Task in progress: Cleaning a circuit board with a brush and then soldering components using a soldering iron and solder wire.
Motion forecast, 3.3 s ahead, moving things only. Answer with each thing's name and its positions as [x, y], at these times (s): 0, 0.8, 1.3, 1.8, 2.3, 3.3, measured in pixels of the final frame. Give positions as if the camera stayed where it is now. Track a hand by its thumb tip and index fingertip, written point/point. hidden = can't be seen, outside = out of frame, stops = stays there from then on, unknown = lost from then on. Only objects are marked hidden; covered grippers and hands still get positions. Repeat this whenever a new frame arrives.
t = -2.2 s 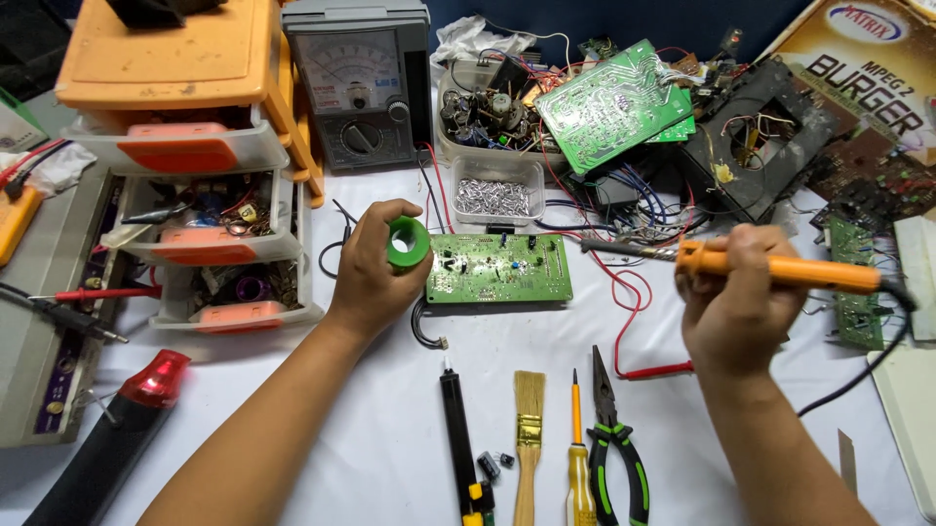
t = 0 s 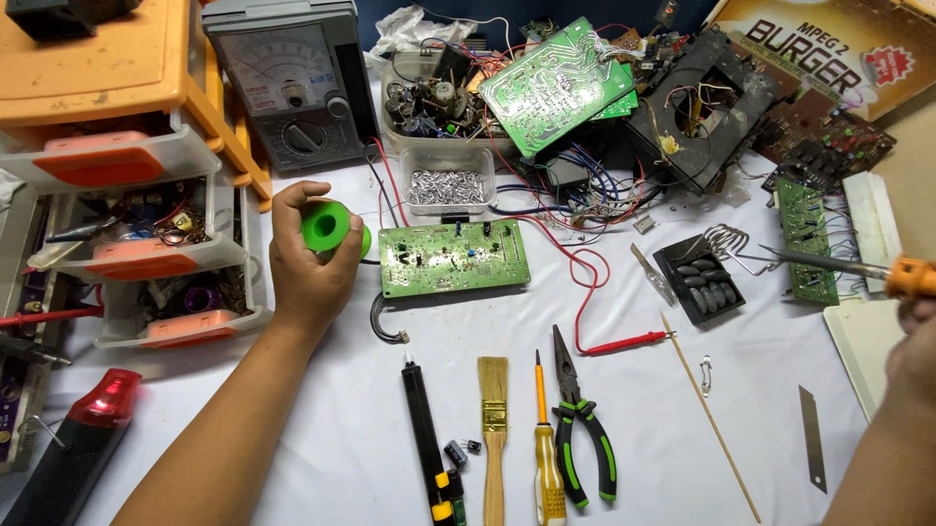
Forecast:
orange soldering iron: [923, 279] [817, 275] [810, 281] [809, 292] stops
green solder wire spool: [329, 228] [324, 226] [314, 228] [301, 265] [294, 372] [264, 369]
left hand: [357, 220]/[324, 193] [355, 219]/[323, 194] [355, 219]/[314, 191] [364, 265]/[324, 218] [308, 372]/[310, 332] [416, 355]/[423, 335]
right hand: [929, 293]/[928, 290] [847, 258]/[838, 273] [820, 282]/[831, 264] [763, 360]/[758, 364] [580, 428]/[576, 404] [466, 419]/[475, 408]

